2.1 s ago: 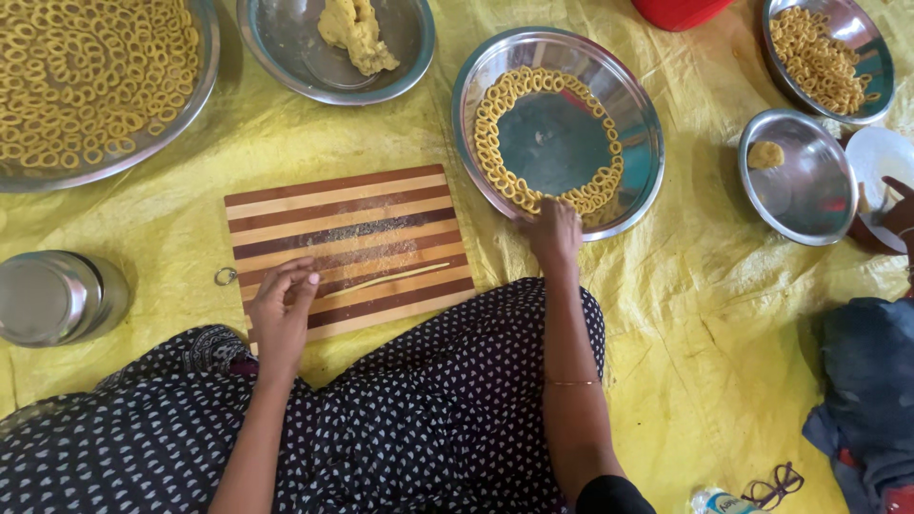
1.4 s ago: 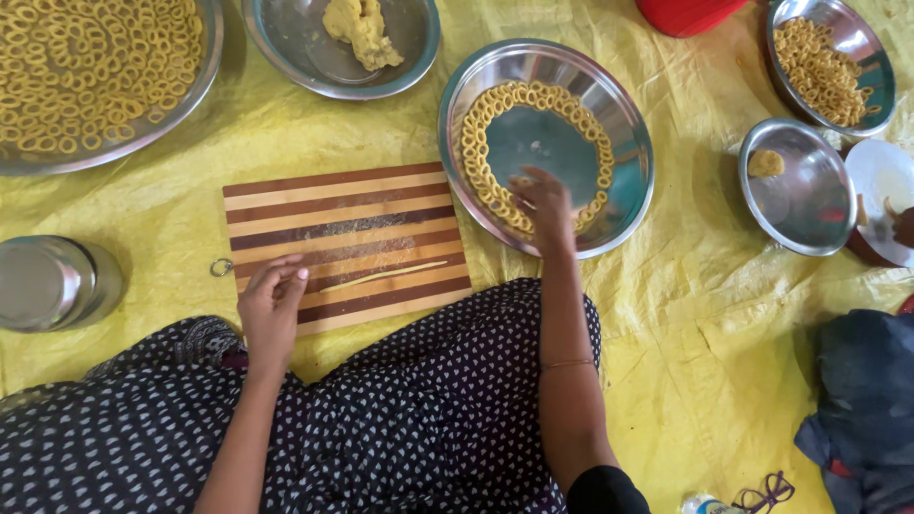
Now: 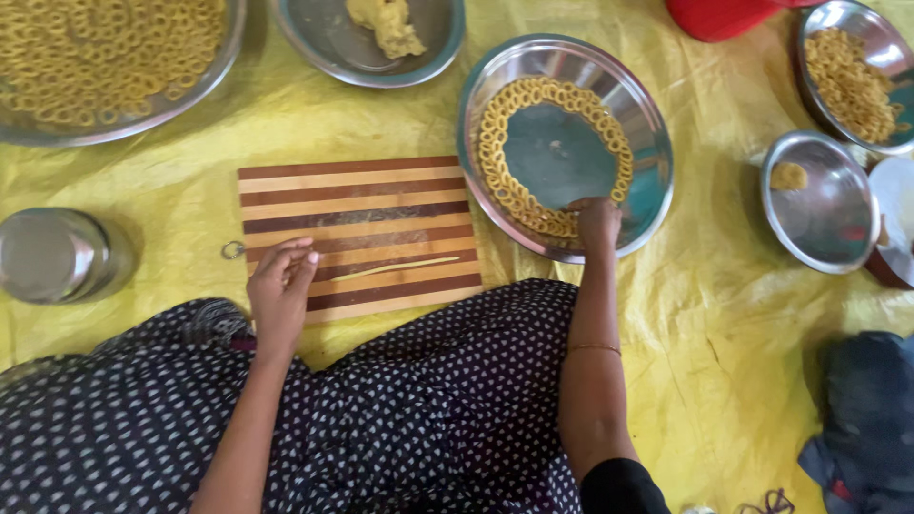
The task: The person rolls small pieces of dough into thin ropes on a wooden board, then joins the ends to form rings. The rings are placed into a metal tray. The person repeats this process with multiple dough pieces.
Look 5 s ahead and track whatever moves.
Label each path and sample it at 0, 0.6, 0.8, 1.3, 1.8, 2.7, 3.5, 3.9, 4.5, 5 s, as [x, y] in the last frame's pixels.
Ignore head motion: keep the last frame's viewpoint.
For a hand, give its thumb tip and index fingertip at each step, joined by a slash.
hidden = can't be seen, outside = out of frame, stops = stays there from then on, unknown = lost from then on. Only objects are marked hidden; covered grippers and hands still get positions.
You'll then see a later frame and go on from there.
thin dough rope: [393, 267] [393, 267] [386, 268] [376, 267] [386, 250] [374, 271] [349, 286] [355, 290] [357, 282] [349, 264]
left hand: [317, 256]/[316, 249] [267, 255]/[267, 249] [316, 268]/[323, 265] [343, 289]/[351, 286] [351, 303]/[353, 292] [332, 296]/[336, 292] [328, 281]/[329, 278] [325, 282]/[327, 279] [326, 281]/[328, 273] [320, 265]/[316, 259]
right hand: [589, 211]/[573, 203] [376, 271]/[369, 267] [377, 265]/[368, 273] [373, 283]/[368, 276] [432, 250]/[413, 234] [403, 270]/[399, 238] [345, 302]/[340, 289] [348, 297]/[343, 288] [344, 281]/[343, 270] [344, 262]/[342, 247]

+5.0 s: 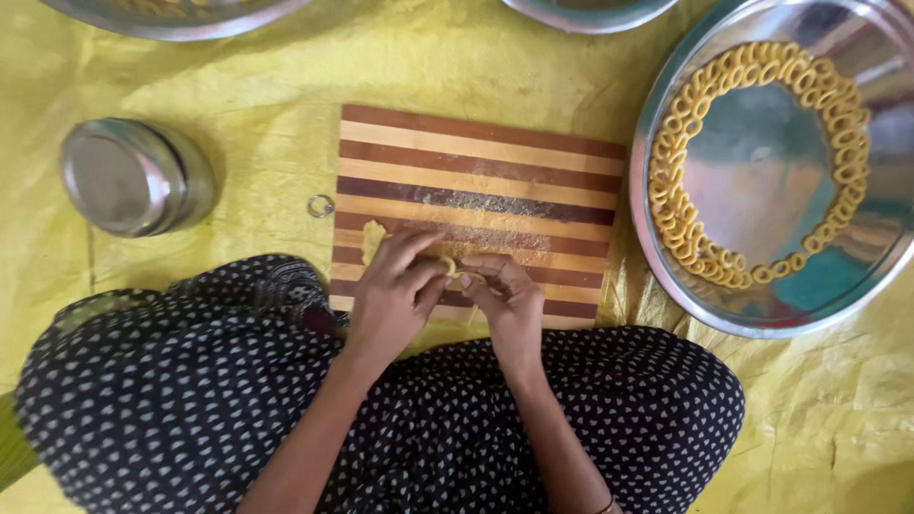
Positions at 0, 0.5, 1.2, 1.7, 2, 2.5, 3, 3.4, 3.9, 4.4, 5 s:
thin dough rope: [468, 277] [466, 311] [454, 299] [476, 297] [478, 304] [490, 333] [519, 290] stops
small dough ring: hidden hidden hidden hidden hidden hidden [534, 329] [536, 334] [533, 333] [538, 324] [545, 313]
small dough ring: hidden hidden hidden hidden hidden [468, 327] [457, 319] [449, 305] [453, 303] [474, 328] [389, 288]
left hand: [442, 279]/[440, 272] [427, 306]/[419, 303] [418, 288]/[413, 283] [440, 290]/[423, 290] [451, 302]/[442, 303] [472, 339]/[466, 331] [457, 327]/[464, 322] [456, 318]/[454, 315] [454, 314]/[457, 310] [468, 335]/[468, 331] [423, 330]/[421, 327]
right hand: [467, 278]/[468, 261] [598, 370]/[601, 337] [636, 428]/[639, 395] outside outside/[889, 500] [481, 358]/[477, 343] [512, 323]/[549, 284] [514, 332]/[539, 297] [514, 332]/[530, 299] [474, 355]/[471, 320] [576, 329]/[556, 301]

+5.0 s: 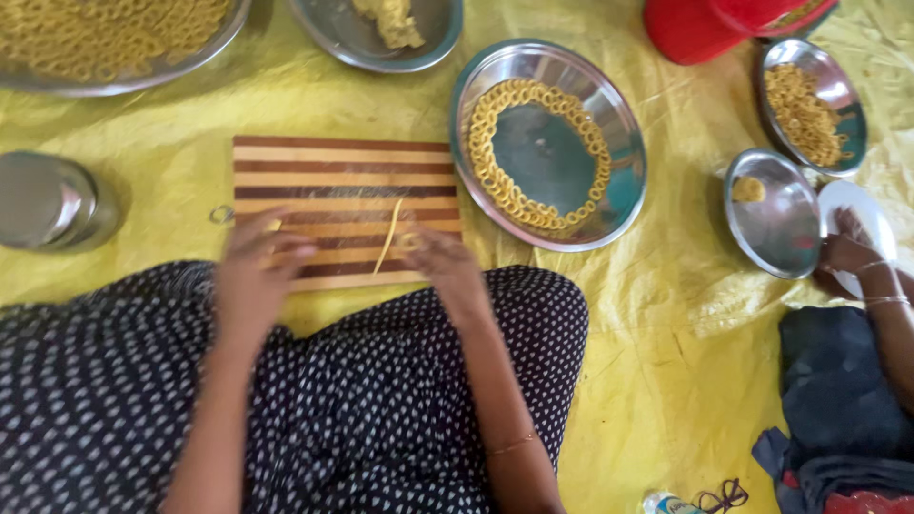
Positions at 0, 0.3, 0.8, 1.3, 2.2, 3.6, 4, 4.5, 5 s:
thin dough rope: [390, 236] [390, 236] [390, 236] [390, 236] [390, 236] [350, 245] [345, 250] stops
small dough ring: [407, 241] [571, 203] [560, 214] [553, 216] hidden hidden hidden hidden hidden
small dough ring: [274, 226] hidden hidden hidden [211, 215] hidden hidden hidden hidden
left hand: [309, 256]/[307, 256] [102, 240]/[103, 229] [131, 228]/[132, 223] [123, 222]/[126, 219] [176, 224]/[187, 218] [333, 263]/[339, 256] [323, 261]/[326, 257] [296, 265]/[305, 243] [347, 235]/[312, 201]
right hand: [430, 244]/[414, 234] [577, 203]/[574, 189] [573, 217]/[563, 201] [568, 220]/[555, 202] [493, 216]/[488, 201] [367, 268]/[360, 255] [371, 253]/[366, 247] [391, 249]/[390, 236] [393, 222]/[386, 214]

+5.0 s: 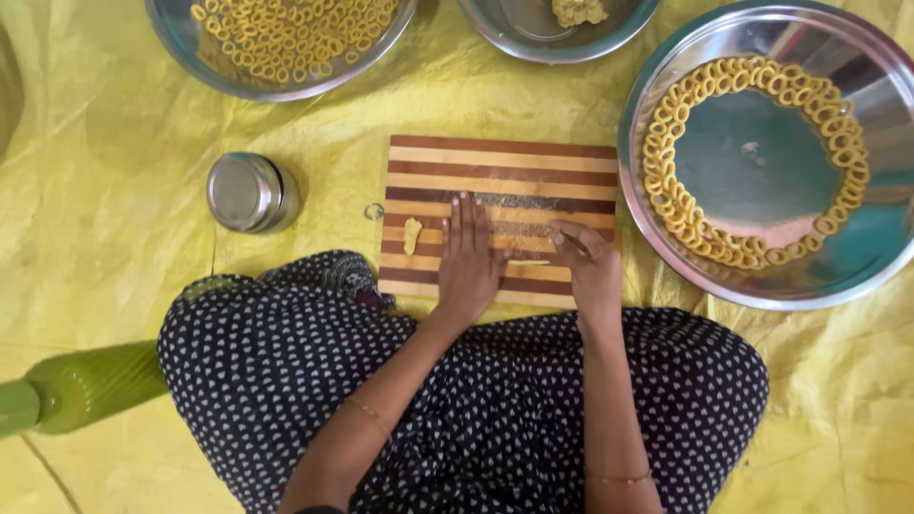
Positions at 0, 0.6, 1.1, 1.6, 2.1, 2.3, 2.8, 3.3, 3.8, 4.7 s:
thin dough rope: [507, 261] [509, 242] [507, 239] [502, 235] [503, 249] [498, 207] [501, 261] [504, 222] [506, 241] [516, 202]
left hand: [508, 240]/[477, 199] [537, 221]/[505, 161] [548, 218]/[513, 172] [555, 207]/[517, 159] [543, 236]/[511, 192] [550, 157]/[507, 110] [556, 266]/[524, 217] [564, 196]/[531, 146] [563, 232]/[537, 183] [539, 129]/[495, 81]
right hand: [557, 237]/[551, 224] [562, 235]/[557, 224] [568, 235]/[562, 224] [566, 230]/[559, 221] [573, 233]/[567, 223] [579, 228]/[570, 215] [577, 232]/[571, 221] [581, 223]/[575, 214] [583, 226]/[575, 215] [588, 219]/[577, 211]

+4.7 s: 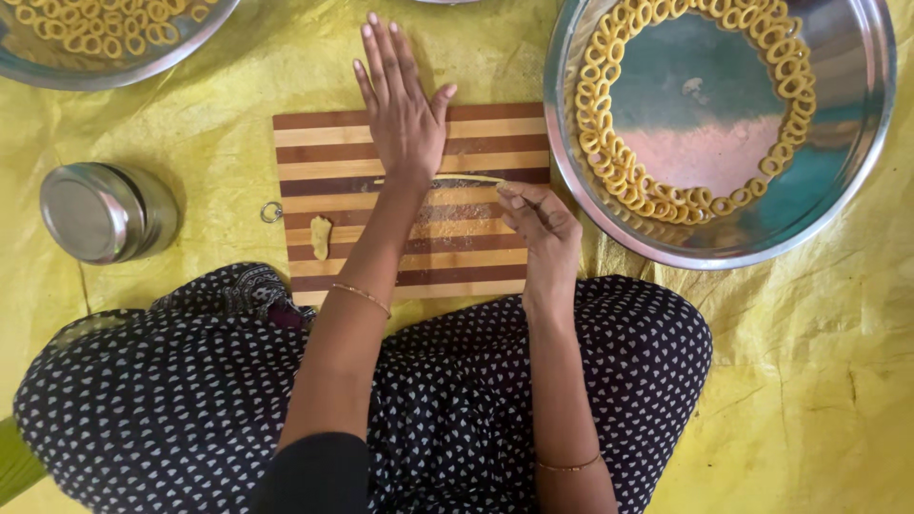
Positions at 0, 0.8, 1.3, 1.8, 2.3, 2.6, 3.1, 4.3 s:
thin dough rope: [440, 177] [392, 269] [422, 278] [424, 254] [407, 276] [408, 281] [421, 279] [447, 267]
left hand: [455, 85]/[393, 26] [314, 286]/[330, 263] [408, 276]/[424, 270] [409, 280]/[415, 270] [402, 269]/[404, 258] [404, 274]/[405, 263] [410, 281]/[414, 265] [380, 262]/[386, 258]
right hand: [518, 199]/[506, 189] [438, 275]/[437, 264] [436, 287]/[436, 278] [454, 272]/[449, 261] [421, 289]/[418, 274] [416, 290]/[414, 278] [424, 285]/[424, 268] [438, 258]/[430, 238]

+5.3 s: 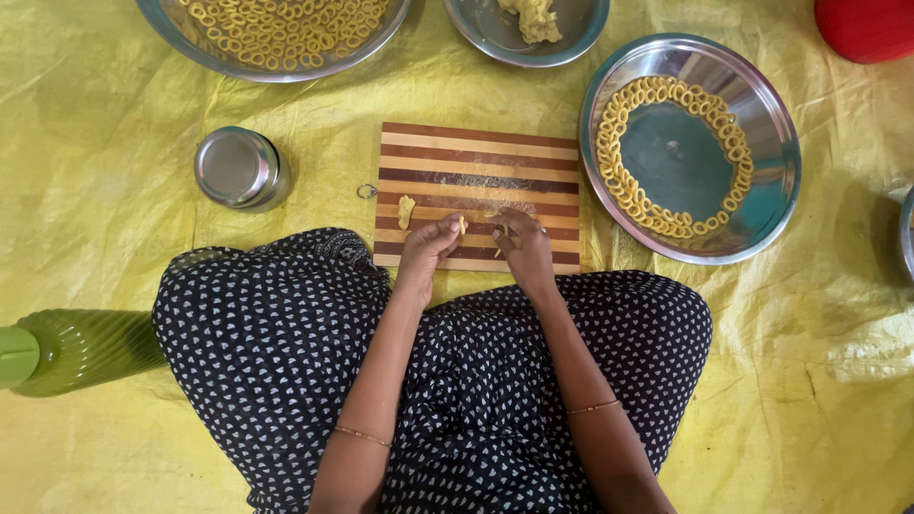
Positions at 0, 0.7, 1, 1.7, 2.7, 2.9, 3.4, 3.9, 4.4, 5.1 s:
thin dough rope: [503, 240] [504, 241] [503, 240] [499, 245] [488, 231] [488, 231] [488, 231] [488, 231] [488, 231] [476, 235]
small dough ring: [461, 224] [457, 224] [456, 227] [460, 229] [569, 179] [679, 176] [700, 214] [691, 219] hidden hidden
left hand: [461, 224]/[465, 222] [461, 225]/[462, 227] [448, 214]/[463, 225] [458, 223]/[461, 226] [424, 212]/[430, 223] [415, 216]/[420, 223] [418, 219]/[423, 222] [418, 218]/[423, 223] [417, 219]/[423, 225] [429, 219]/[435, 225]
right hand: [495, 234]/[493, 220] [496, 235]/[494, 221] [496, 235]/[493, 223] [494, 237]/[488, 224] [581, 186]/[569, 170] [686, 184]/[688, 168] [711, 216]/[704, 203] [703, 220]/[695, 207] [704, 214]/[699, 195] [485, 234]/[488, 233]

